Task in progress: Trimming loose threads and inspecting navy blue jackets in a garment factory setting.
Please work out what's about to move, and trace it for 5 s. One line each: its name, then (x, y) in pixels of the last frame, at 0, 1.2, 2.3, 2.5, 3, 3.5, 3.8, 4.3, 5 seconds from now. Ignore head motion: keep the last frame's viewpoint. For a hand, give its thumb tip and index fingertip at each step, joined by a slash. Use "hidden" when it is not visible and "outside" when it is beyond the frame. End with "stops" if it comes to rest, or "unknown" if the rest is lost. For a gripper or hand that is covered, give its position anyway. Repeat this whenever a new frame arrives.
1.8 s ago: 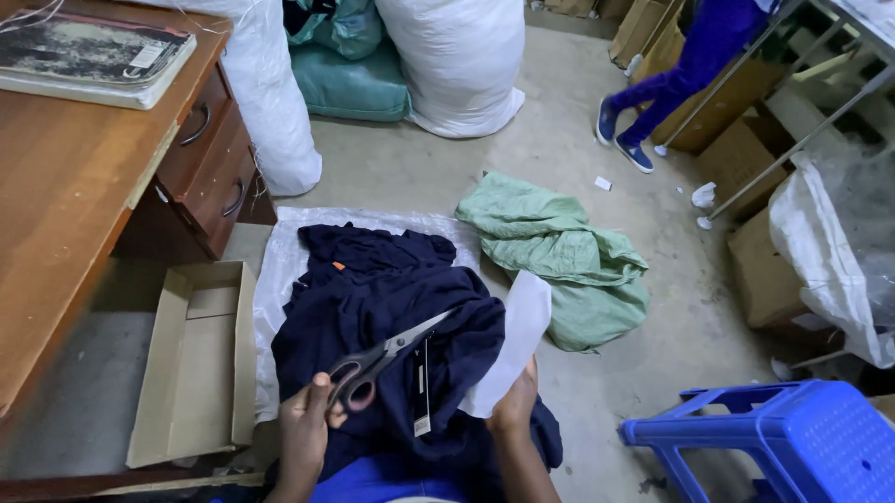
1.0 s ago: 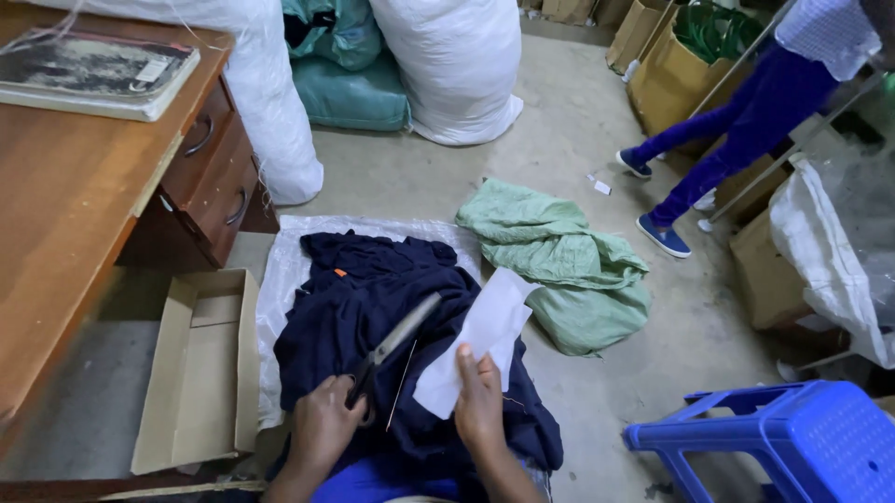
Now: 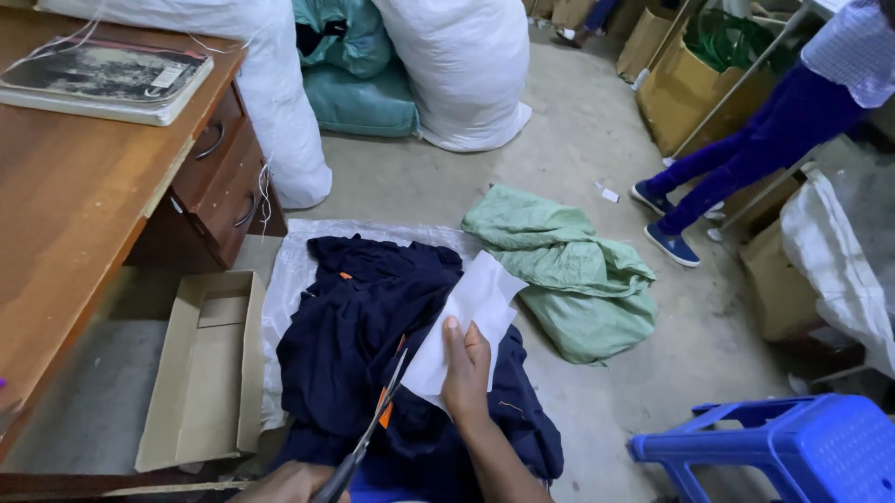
black-handled scissors: (375, 419) (391, 412) (388, 436) (394, 422) (386, 430) (368, 431) (366, 469) (359, 460) (388, 451)
navy blue garment: (413, 384) (369, 378) (398, 366) (397, 360) (406, 359) (425, 359) (428, 355) (429, 361) (427, 367)
white embroidery backing piece: (464, 328) (443, 368) (488, 356) (474, 369) (468, 399) (486, 421) (498, 410) (499, 405) (488, 420)
left hand: outside (376, 490)/(378, 497) (349, 489)/(351, 484) (356, 485)/(348, 463) (327, 489)/(329, 482) (294, 446)/(299, 430) (324, 472)/(317, 494) (294, 498)/(300, 490) (323, 493)/(350, 457)
right hand: (454, 323)/(434, 320) (409, 403)/(433, 436) (482, 366)/(472, 346) (471, 392)/(465, 375) (452, 423)/(470, 393) (564, 404)/(496, 396) (492, 420)/(492, 431) (499, 408)/(502, 407) (489, 445)/(487, 405)

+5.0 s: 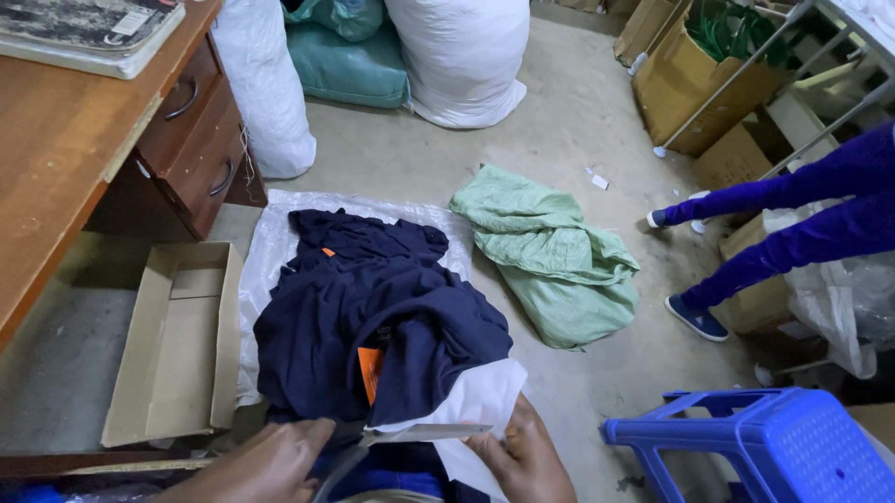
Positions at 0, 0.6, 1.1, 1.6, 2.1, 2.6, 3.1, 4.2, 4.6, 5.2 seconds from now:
black-handled scissors: (368, 439) (368, 435) (383, 381) (402, 304) (434, 318) (345, 334) (353, 432) (357, 413) (355, 412) (352, 407)
navy blue garment: (413, 356) (410, 355) (405, 362) (406, 376) (403, 388) (403, 385) (380, 361) (334, 357) stops
white embroidery backing piece: (473, 412) (446, 422) (462, 386) (435, 396) (428, 408) (445, 398) (453, 337) (414, 380) (405, 394) (391, 411)
left hand: (300, 480)/(329, 444) (307, 469)/(312, 463) (368, 449)/(365, 426) (404, 365)/(395, 353) (417, 365)/(406, 355) (351, 395)/(342, 389) (299, 470)/(299, 473) (334, 476)/(320, 465) (313, 473)/(309, 460) (335, 476)/(324, 467)
right hand: (473, 437)/(472, 397) (431, 449)/(438, 428) (515, 405)/(493, 384) (558, 439)/(529, 408) (476, 417)/(466, 409) (454, 419)/(442, 404) (455, 345)/(435, 342) (381, 411)/(395, 376) (373, 421)/(373, 397) (361, 431)/(356, 410)

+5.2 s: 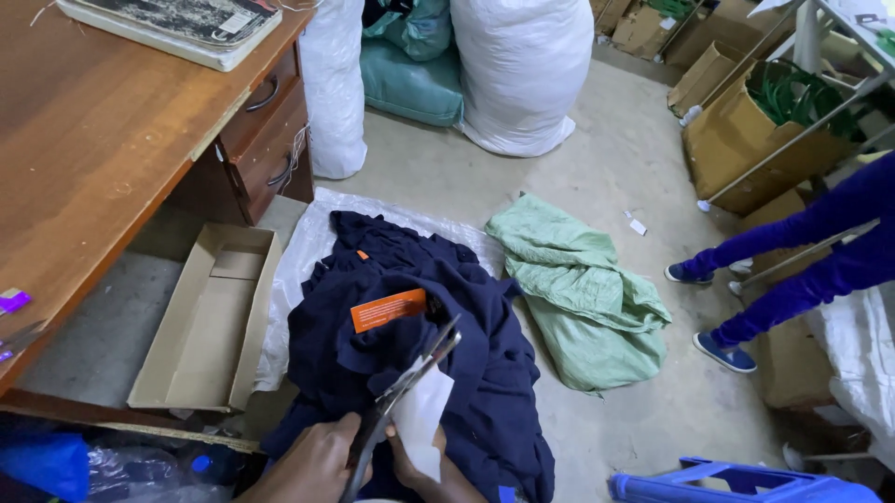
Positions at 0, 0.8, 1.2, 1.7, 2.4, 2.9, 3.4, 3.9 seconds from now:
black-handled scissors: (387, 402) hidden hidden (214, 360) (406, 343) (317, 326) (312, 354) (378, 283)
navy blue garment: (389, 356) (239, 333) (68, 436) (202, 452) (224, 411) stops
navy blue garment: hidden (439, 368) (439, 368) (437, 377) (444, 370) (414, 394) (379, 391) (446, 351)
white embroidery backing piece: (422, 412) (467, 440) (514, 414) (520, 424) (456, 433) (453, 448) (355, 451) hidden
left hand: (365, 466)/(356, 456) (193, 327)/(201, 298) (152, 349)/(155, 333) (227, 387)/(213, 389) (409, 374)/(402, 369) (358, 397)/(368, 385) (334, 400)/(315, 401) (394, 372)/(427, 334)
right hand: (392, 427)/(389, 406) (493, 427)/(478, 430) (513, 406)/(514, 371) (491, 386)/(497, 389) (438, 433)/(433, 431) (417, 429)/(412, 415) (364, 489)/(347, 480) (316, 361)/(314, 289)

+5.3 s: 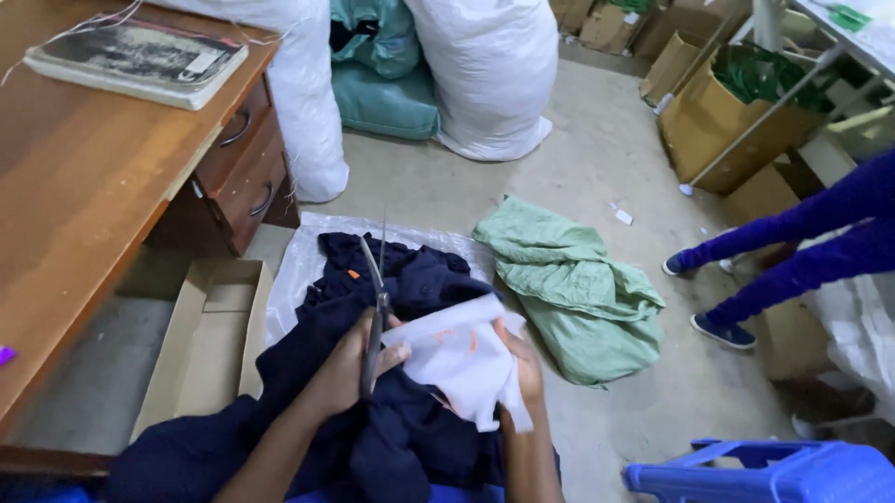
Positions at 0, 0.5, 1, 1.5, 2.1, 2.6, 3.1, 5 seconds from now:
black-handled scissors: (380, 305) (377, 301) (327, 257) (429, 322) (430, 282) (421, 237) (413, 397) (385, 454)
navy blue garment: (392, 398) (393, 404) (360, 399) (360, 384) (376, 397) (384, 393) (357, 384) (372, 367)
white embroidery backing piece: (459, 356) (447, 338) (417, 339) (458, 347) (454, 387) (454, 350) (470, 364) (483, 366)
left hand: (404, 353)/(400, 333) (402, 349)/(393, 337) (370, 321)/(352, 324) (434, 376)/(428, 364) (446, 337)/(439, 304) (440, 293)/(428, 280) (428, 460)/(433, 445) (369, 495)/(366, 498)
right hand: (503, 326)/(481, 323) (469, 388)/(479, 395) (387, 447)/(396, 444) (390, 420)/(416, 392) (445, 432)/(471, 438) (427, 429)/(434, 425) (487, 405)/(484, 384) (501, 388)/(476, 413)

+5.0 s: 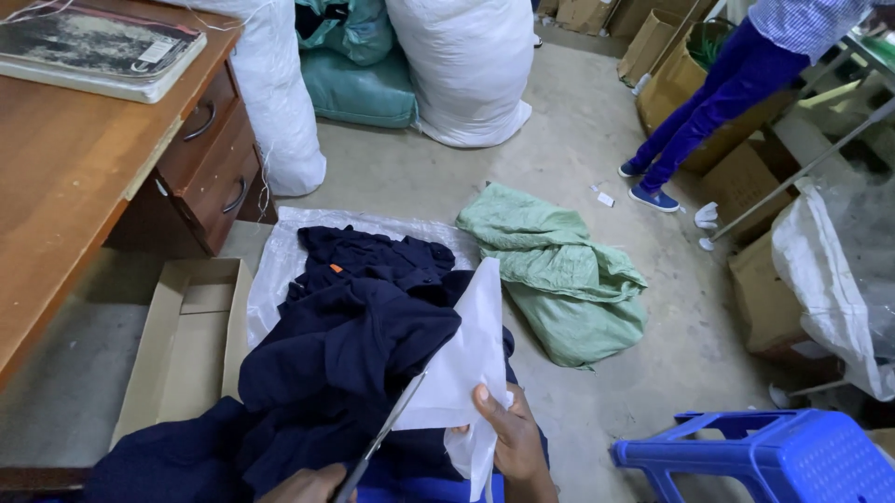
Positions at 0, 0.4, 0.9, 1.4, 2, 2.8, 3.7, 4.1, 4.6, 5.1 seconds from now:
black-handled scissors: (368, 456) (376, 447) (383, 445) (392, 425) (380, 420) (311, 473) (335, 469) (338, 467) (325, 465) (324, 458)
navy blue garment: (350, 370) (348, 368) (340, 368) (336, 373) (337, 380) (323, 394) (317, 398) (316, 397) (317, 399) (325, 391)
white embroidery backing piece: (464, 363) (459, 372) (451, 380) (444, 385) (428, 401) (458, 403) (419, 424) (411, 430) (411, 432) (430, 436)
left hand: (351, 498)/(349, 502) (360, 493)/(354, 490) (371, 491)/(362, 474) (370, 479)/(368, 445) (366, 476)/(358, 460) outside outside outside outside/(276, 502) (261, 472)/(256, 477)
right hand: (483, 385)/(458, 411) (484, 399)/(474, 393) (472, 408)/(448, 399) (457, 421)/(440, 414) (444, 423)/(433, 405) (468, 406)/(452, 387) (415, 452)/(423, 422) (399, 464)/(394, 447) (417, 447)/(421, 412) (435, 412)/(432, 402)

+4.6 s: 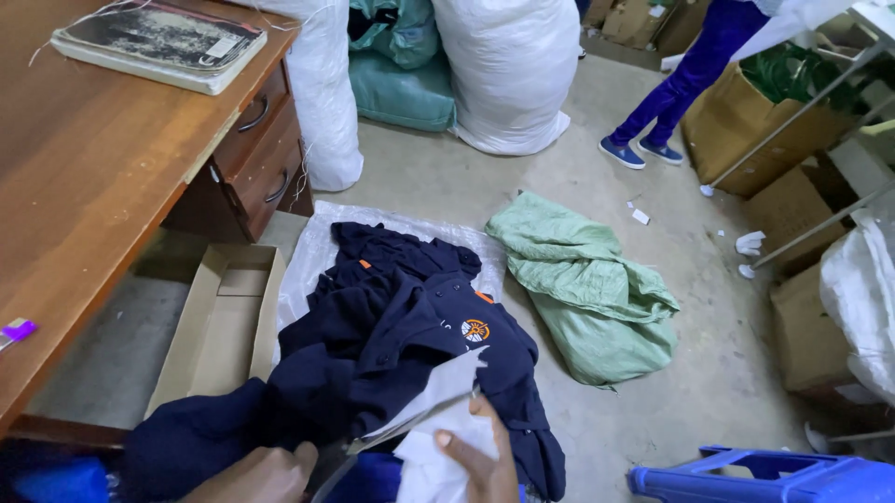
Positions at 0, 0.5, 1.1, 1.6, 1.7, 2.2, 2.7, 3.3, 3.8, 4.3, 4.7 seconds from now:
black-handled scissors: (352, 449) (353, 442) (369, 410) (375, 426) (374, 428) (372, 429) (362, 428) (356, 420) (366, 462) (366, 441) (385, 428)
navy blue garment: (352, 384) (360, 377) (361, 364) (357, 372) (354, 373) (357, 369) (366, 366) (360, 341) (357, 368) (349, 376) (351, 375)
white embroidery backing piece: (441, 426) (458, 432) (467, 377) (451, 413) (448, 413) (435, 425) (446, 425) (470, 338) (483, 390) (470, 410) (466, 420)
left hand: (299, 487)/(305, 479) (294, 448)/(289, 452) (334, 474)/(324, 456) (327, 490)/(322, 453) (321, 487)/(318, 461) (314, 472)/(309, 460) (285, 439)/(295, 428) (329, 477)/(324, 482) (345, 468)/(329, 500) (327, 488)/(328, 481) (334, 481)/(335, 463)
right hand: (445, 441)/(451, 408) (464, 410)/(462, 399) (475, 360)/(469, 344) (449, 411)/(450, 395) (449, 418)/(456, 385) (443, 429)/(441, 412) (458, 399)/(453, 387) (461, 336)/(468, 324) (489, 378)/(484, 357) (467, 400)/(462, 390) (456, 415)/(455, 394)

